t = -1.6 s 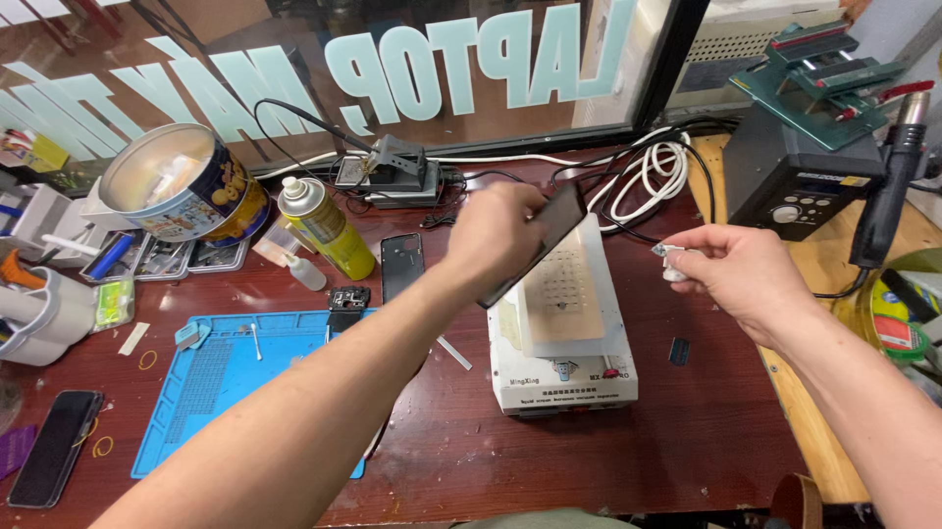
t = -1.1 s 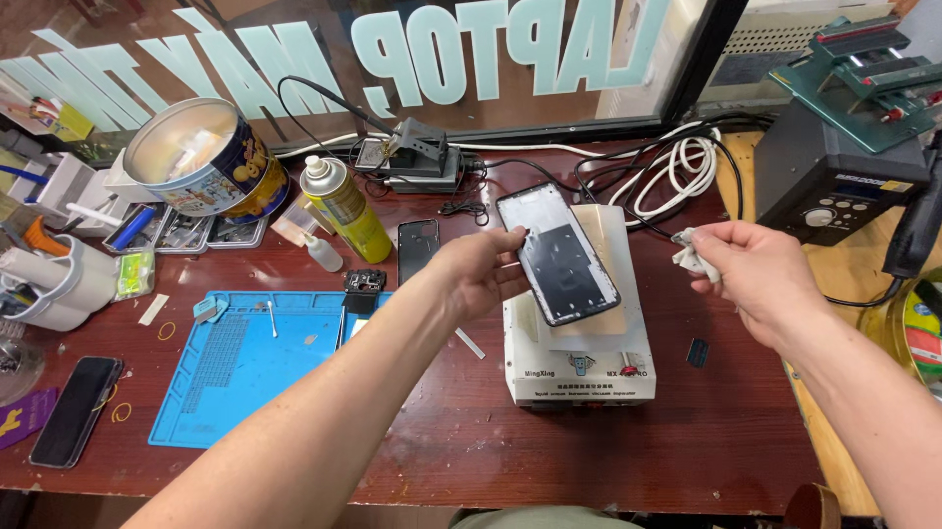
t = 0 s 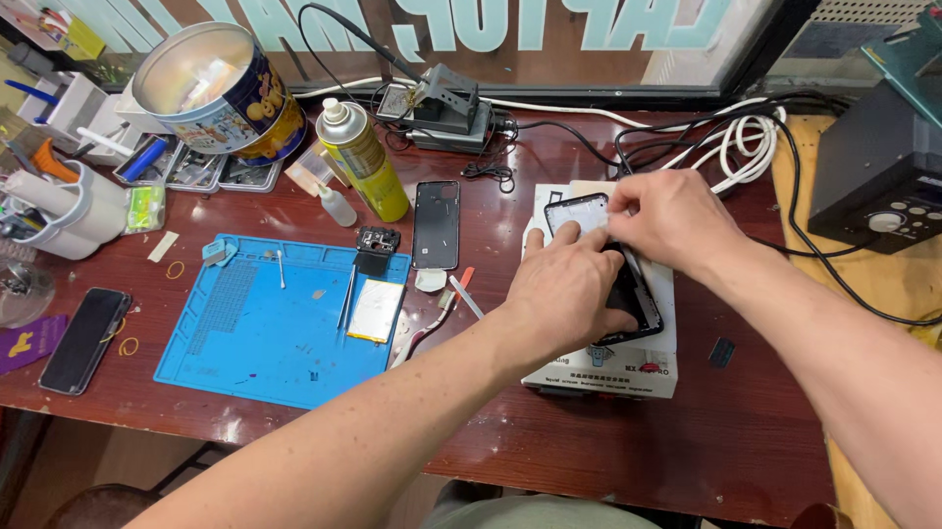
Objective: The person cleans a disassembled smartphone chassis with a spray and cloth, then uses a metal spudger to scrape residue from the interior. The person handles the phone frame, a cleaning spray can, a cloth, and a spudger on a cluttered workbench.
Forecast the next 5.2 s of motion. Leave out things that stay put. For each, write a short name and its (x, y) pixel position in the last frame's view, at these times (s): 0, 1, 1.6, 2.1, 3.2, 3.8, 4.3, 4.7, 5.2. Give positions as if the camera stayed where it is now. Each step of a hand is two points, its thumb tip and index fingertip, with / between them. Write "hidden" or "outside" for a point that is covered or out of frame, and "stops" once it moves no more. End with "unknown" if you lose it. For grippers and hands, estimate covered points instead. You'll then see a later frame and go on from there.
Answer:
black and silver phone chassis: (603, 267) (603, 270) (665, 174) (641, 234) (640, 196) (631, 232) (629, 219) (628, 220) (621, 223)
small white cloth: (609, 223) (700, 268) (732, 266) (784, 224) (662, 154) (643, 135) (675, 130) (748, 105) (726, 137)
left hand: (628, 333)/(603, 284) (558, 208)/(549, 202) (567, 195)/(570, 198) (631, 128)/(728, 220) (618, 122)/(696, 175) (606, 144)/(702, 209) (594, 142)/(696, 201) (599, 144)/(713, 202) (596, 149)/(690, 213)
right hand: (620, 220)/(620, 212) (703, 243)/(693, 247) (769, 225)/(744, 239) (784, 173)/(763, 179) (669, 130)/(676, 130) (647, 125)/(646, 121) (686, 122)/(698, 110) (753, 97)/(767, 80) (739, 134)/(741, 124)

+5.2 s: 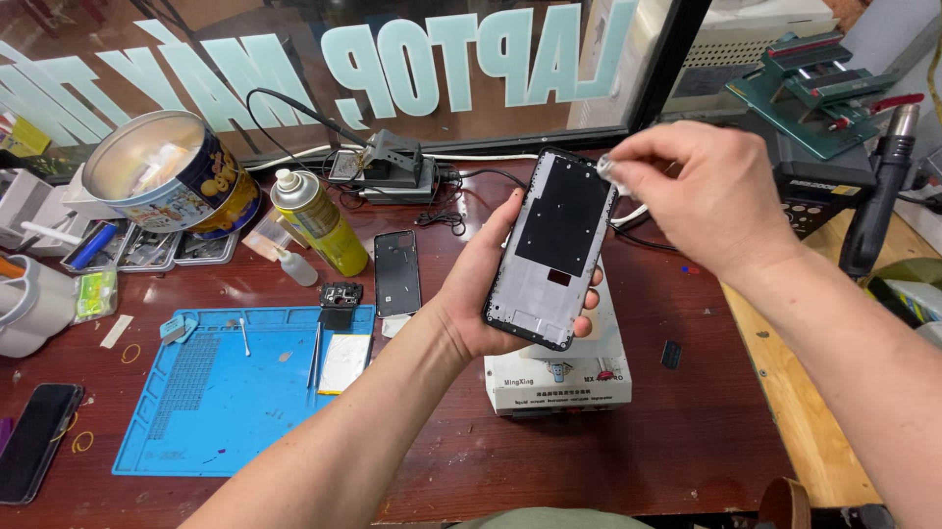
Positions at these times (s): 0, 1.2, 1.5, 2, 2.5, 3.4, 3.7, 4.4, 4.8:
black and silver phone chassis: (551, 248) (522, 215) (533, 246) (557, 273) (556, 272) (556, 272) (556, 272) (560, 278) (564, 295)
small white cloth: (609, 170) (551, 277) (645, 277) (621, 270) (418, 295) (382, 348) stops
flat metal spudger: (450, 355) (450, 355) (450, 355) (450, 355) (450, 355) (395, 326) (371, 313) (607, 255) (600, 249)
left hand: (516, 189)/(597, 233) (476, 166)/(545, 192) (536, 233)/(546, 241) (556, 269)/(518, 252) (406, 278)/(406, 282) (354, 335)/(346, 330) (352, 297)/(352, 295) (527, 279)/(519, 263) (516, 260)/(493, 247)
right hand: (622, 167)/(623, 159) (555, 275)/(554, 269) (644, 260)/(645, 251) (619, 250)/(616, 237) (434, 266)/(431, 252) (417, 345)/(419, 337) (389, 338)/(396, 325) (587, 285)/(596, 287) (591, 282)/(590, 279)

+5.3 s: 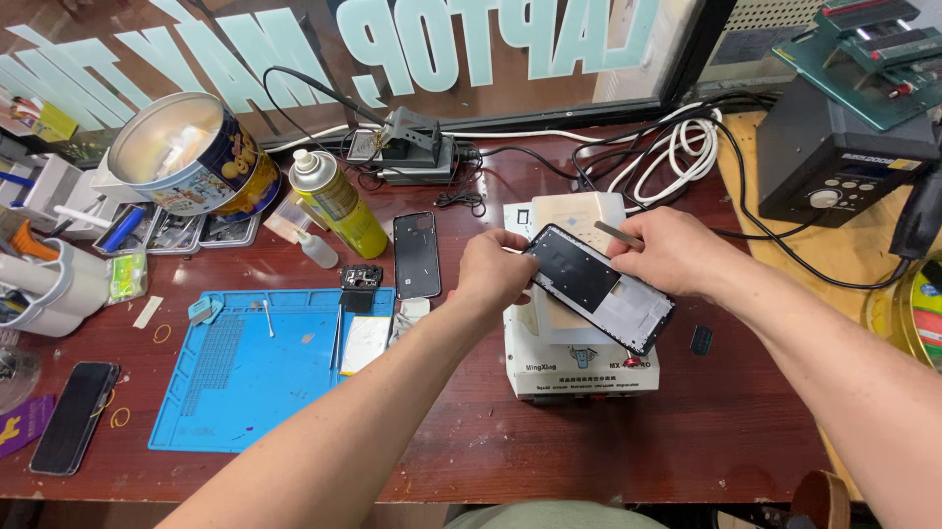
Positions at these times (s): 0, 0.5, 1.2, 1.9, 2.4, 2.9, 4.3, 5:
black and silver phone chassis: (598, 288) (606, 290) (607, 287) (596, 295) (589, 289) (586, 283) stops
flat metal spudger: (618, 234) (615, 235) (618, 235) (601, 225) (663, 274) (671, 288) (610, 260) (605, 258)
left hand: (529, 265)/(519, 246) (581, 293)/(572, 280) (588, 304)/(579, 284) (582, 218)/(580, 222) (595, 315)/(586, 292) (602, 329)/(589, 274) (598, 327)/(583, 275) (594, 330)/(583, 286)
right hand: (616, 268)/(618, 260) (609, 260)/(616, 248) (615, 259)/(623, 251) (606, 239)/(607, 227) (673, 279)/(662, 270) (680, 296)/(669, 283) (619, 264)/(613, 256) (557, 232)/(550, 229)

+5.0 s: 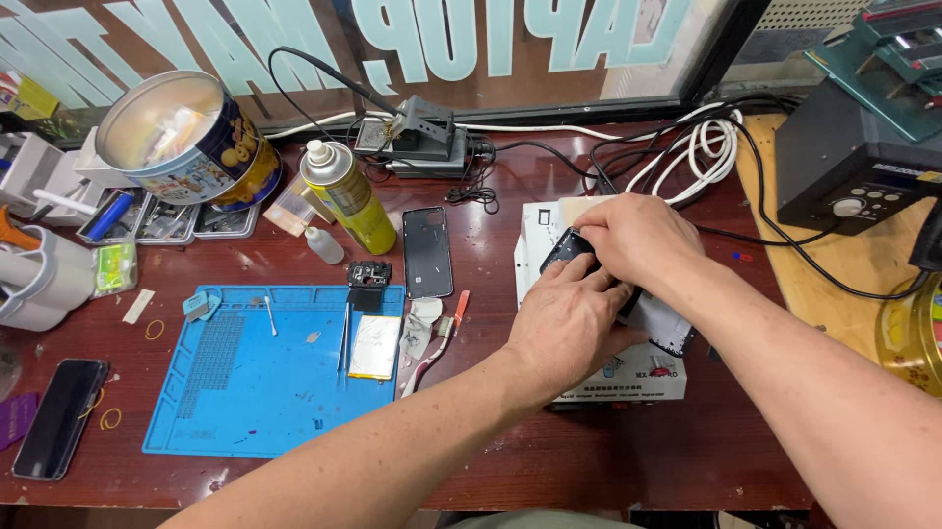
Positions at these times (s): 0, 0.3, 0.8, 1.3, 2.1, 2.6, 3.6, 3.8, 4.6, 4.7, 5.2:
flat metal spudger: (638, 263) (636, 262) (684, 287) (664, 207) (703, 294) (702, 296) hidden hidden (609, 220) (615, 223) (733, 265)
right hand: (591, 234)/(581, 231) (642, 268)/(633, 256) (694, 297)/(683, 285) (675, 218)/(669, 201) (711, 305)/(706, 293) (716, 307)/(706, 295) (591, 230)/(581, 226) (591, 224)/(579, 216) (597, 235)/(611, 232) (606, 236)/(619, 234) (703, 287)/(717, 285)

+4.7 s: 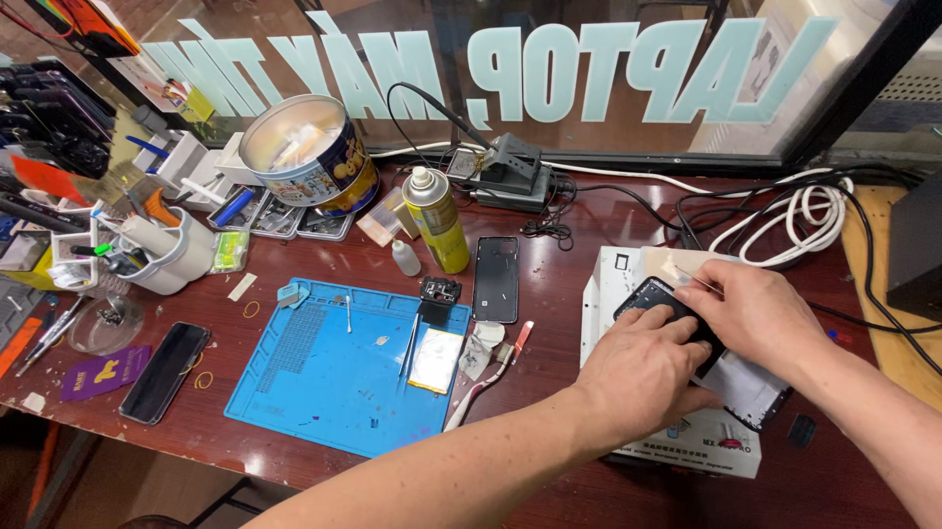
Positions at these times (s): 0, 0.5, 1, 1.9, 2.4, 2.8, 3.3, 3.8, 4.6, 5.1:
black and silver phone chassis: (704, 354) (698, 350) (695, 349) (694, 347) (685, 346) (693, 349) (696, 350) (694, 348) (683, 334) (662, 350)
flat metal spudger: (692, 279) (824, 344) (765, 309) (783, 373) (660, 286) (745, 279) (811, 357) (820, 331) (813, 342) (732, 342)
left hand: (714, 404)/(696, 358) (706, 404)/(689, 355) (706, 403)/(683, 360) (704, 401)/(682, 352) (697, 399)/(680, 357) (703, 405)/(684, 356) (708, 403)/(686, 353) (699, 400)/(679, 358) (714, 381)/(679, 302) (706, 401)/(650, 330)
right hand: (680, 291)/(695, 291) (785, 362)/(802, 362) (775, 317)/(765, 311) (787, 386)/(797, 383) (674, 294)/(679, 290) (741, 298)/(752, 301) (778, 372)/(792, 376) (787, 337)/(793, 331) (820, 359)/(813, 333) (746, 357)/(735, 344)

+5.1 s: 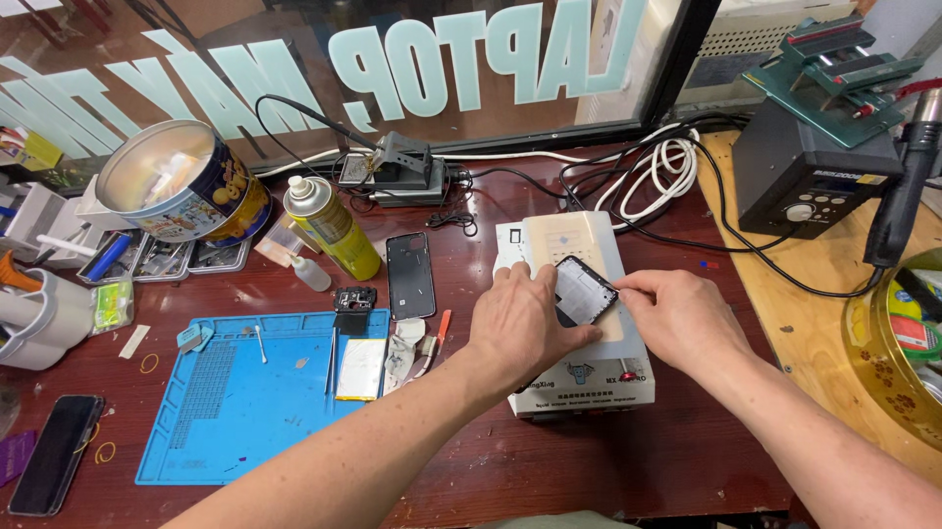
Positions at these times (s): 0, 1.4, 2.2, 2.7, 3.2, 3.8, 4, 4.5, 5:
black and silver phone chassis: (559, 306) (571, 288) (567, 289) (559, 288) (562, 282) (569, 288) stops
flat metal spudger: (615, 285) (641, 235) (633, 305) (600, 281) (529, 216) (472, 261) (441, 321) (435, 333) (630, 217)
left hand: (598, 340)/(545, 290) (544, 262)/(551, 271) (602, 376)/(593, 305) (603, 371)/(591, 303) (603, 366)/(589, 301) (473, 258)/(479, 277) (428, 308)/(433, 315) (429, 318)/(439, 330) (529, 333)/(544, 258)
right hand: (627, 295)/(619, 286) (654, 257)/(647, 246) (643, 318)/(637, 307) (611, 285)/(603, 276) (546, 224)/(539, 215) (487, 288)/(486, 279) (437, 311)/(439, 292) (435, 344)/(434, 329) (637, 233)/(627, 231)

